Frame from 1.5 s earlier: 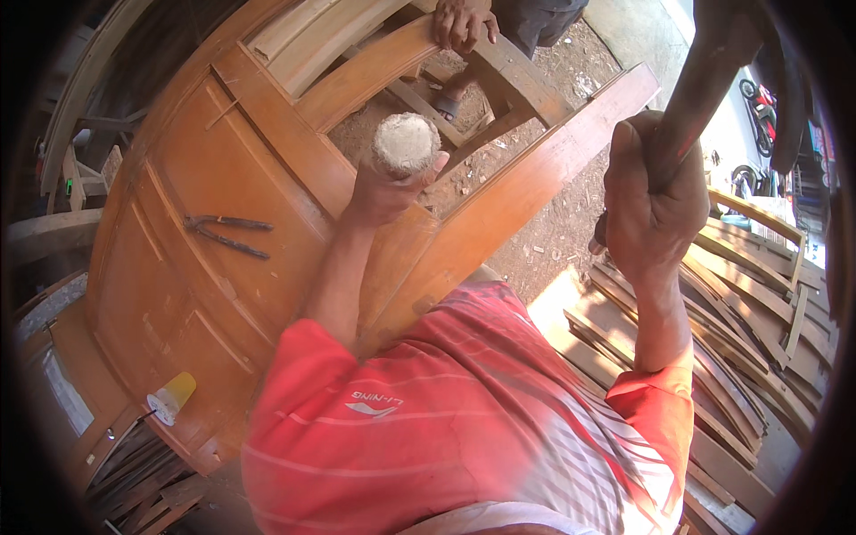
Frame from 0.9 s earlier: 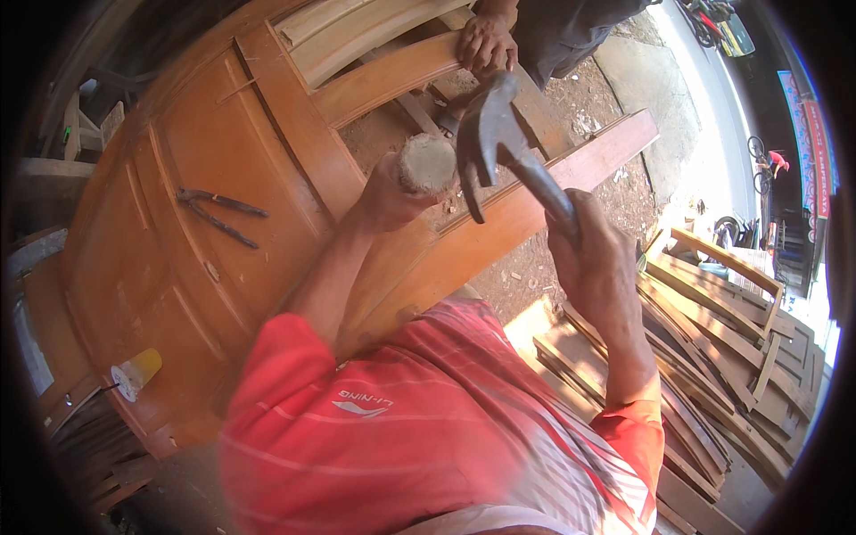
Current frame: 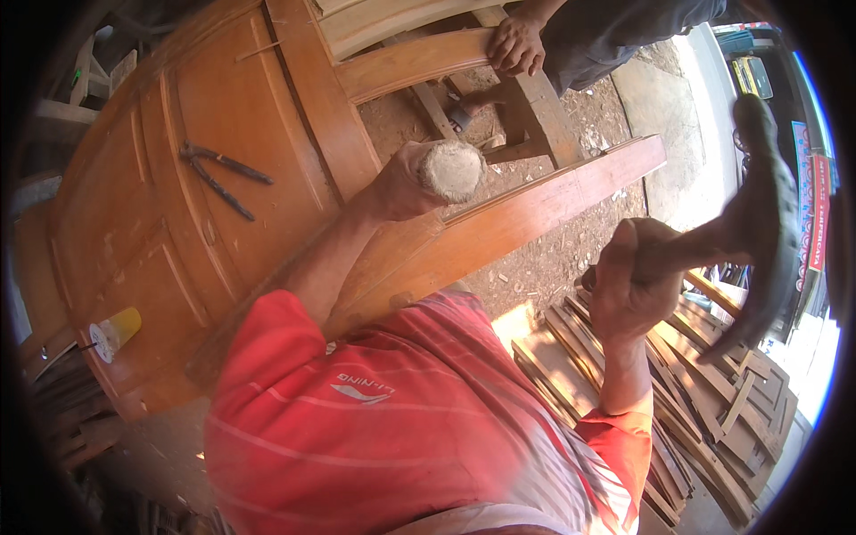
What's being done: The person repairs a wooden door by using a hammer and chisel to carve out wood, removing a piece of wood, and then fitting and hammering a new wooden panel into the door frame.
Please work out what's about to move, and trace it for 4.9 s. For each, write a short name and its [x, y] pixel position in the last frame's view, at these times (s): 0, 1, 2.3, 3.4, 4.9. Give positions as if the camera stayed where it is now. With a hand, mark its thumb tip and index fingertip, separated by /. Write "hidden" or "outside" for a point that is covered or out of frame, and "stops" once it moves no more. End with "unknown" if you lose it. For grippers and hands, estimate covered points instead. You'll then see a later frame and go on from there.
claw hammer: [695, 247] [631, 203] [696, 256] [585, 204] [622, 214]
chisel with frayed wooden handle: [439, 178] [365, 117] [404, 113] [442, 143] [428, 144]
left hand: [464, 189]/[458, 178] [403, 117]/[390, 123] [460, 121]/[439, 124] [466, 167]/[461, 147] [467, 154]/[447, 157]
right hand: [595, 236]/[602, 224] [597, 231]/[587, 218] [658, 268]/[633, 269] [551, 248]/[557, 257] [584, 247]/[578, 251]

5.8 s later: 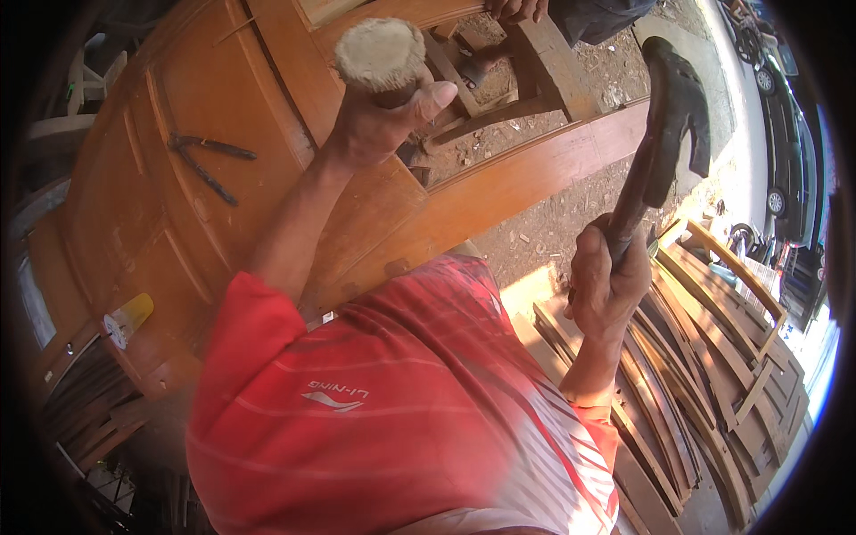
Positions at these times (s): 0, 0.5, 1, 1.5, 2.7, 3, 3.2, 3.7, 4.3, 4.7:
claw hammer: [642, 187] [620, 167] [523, 151] [534, 180] [636, 180] [737, 218] [650, 170] [525, 166] [650, 200] [723, 199]
chisel with frayed wooden handle: [389, 95] [418, 113] [413, 119] [412, 148] [423, 118] [442, 116] [444, 128] [413, 141] [371, 119] [393, 143]
left hand: [457, 106]/[441, 91] [464, 117]/[439, 125] [461, 129]/[458, 114] [454, 172]/[443, 150] [468, 129]/[444, 134] [481, 135]/[456, 143] [484, 146]/[459, 148] [467, 155]/[460, 130] [426, 131]/[406, 137] [440, 140]/[415, 147]
right hand: [583, 231]/[588, 232] [578, 216]/[580, 221] [534, 217]/[554, 225] [524, 235]/[541, 237] [588, 221]/[590, 225] [683, 228]/[662, 230] [599, 215]/[608, 226] [535, 238]/[560, 234] [599, 233]/[604, 231] [650, 225]/[645, 220]

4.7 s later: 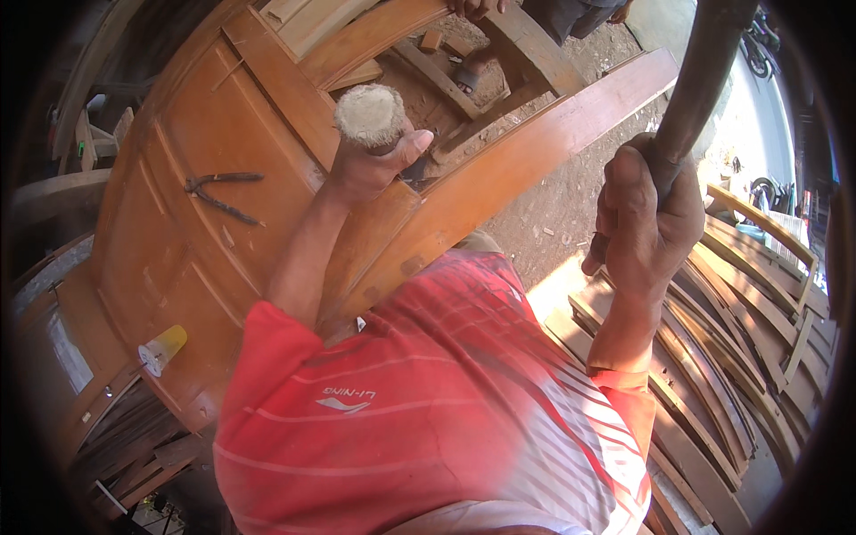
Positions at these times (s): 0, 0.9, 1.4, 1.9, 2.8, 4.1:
claw hammer: [691, 107] [491, 101] [529, 118] [548, 124] [456, 126] [694, 190]
chisel with frayed wooden handle: [380, 144] [369, 82] [494, 107] [517, 106] [418, 109] [420, 117]
loose wooden board: [361, 247] [361, 247] [340, 250] [322, 285] [362, 240] [362, 240]
left hand: [422, 133]/[401, 144] [419, 81]/[440, 70] [343, 245]/[305, 206] [341, 295]/[321, 247] [448, 116]/[441, 108] [445, 131]/[433, 135]
right hand: [623, 154]/[622, 154] [429, 155]/[454, 118] [488, 157]/[497, 145] [512, 155]/[518, 139] [444, 180]/[462, 168] [634, 180]/[628, 183]

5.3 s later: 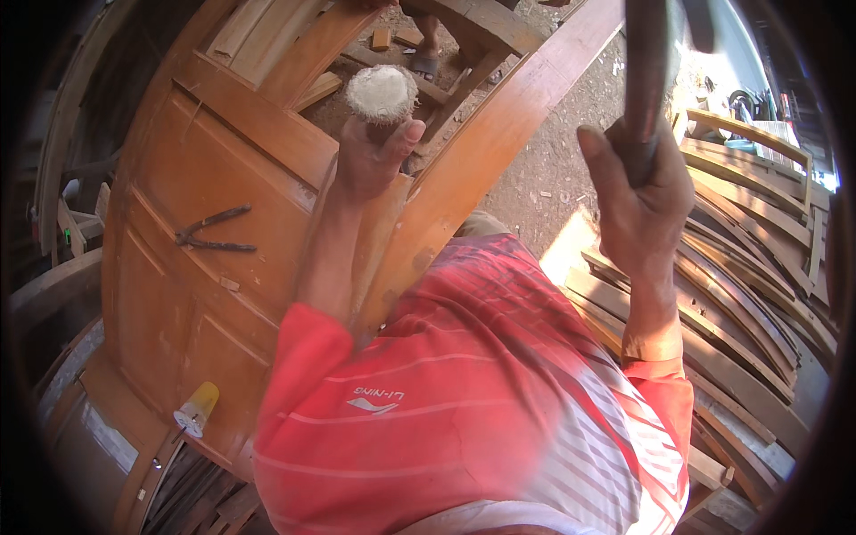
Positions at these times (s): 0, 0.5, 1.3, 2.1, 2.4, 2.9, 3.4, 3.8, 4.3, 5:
claw hammer: [643, 87] [580, 118] [615, 69] [563, 56] [663, 63] [385, 54] [451, 35] [465, 29] [536, 93] [657, 85]
chisel with frayed wooden handle: [381, 127] [332, 103] [366, 106] [361, 123] [354, 131] [351, 131] [402, 83] [396, 86] [430, 97] [395, 102]
loose wooden board: [368, 247] [368, 247] [368, 247] [368, 247] [368, 247] [368, 247] [365, 221] [387, 215] stops
left hand: [416, 122]/[404, 127] [371, 96]/[364, 100] [413, 93]/[397, 99] [407, 111]/[387, 120] [401, 121]/[383, 130] [407, 130]/[387, 106] [404, 227]/[348, 155] [438, 99]/[431, 97] [454, 110]/[450, 96] [438, 99]/[422, 85]
right hand: [591, 130]/[610, 140] [553, 167]/[575, 179] [549, 99]/[569, 98] [543, 116]/[567, 122] [549, 130]/[574, 128] [343, 152]/[378, 89] [385, 94]/[424, 61] [437, 72]/[452, 45] [571, 135]/[593, 140] [610, 134]/[620, 148]

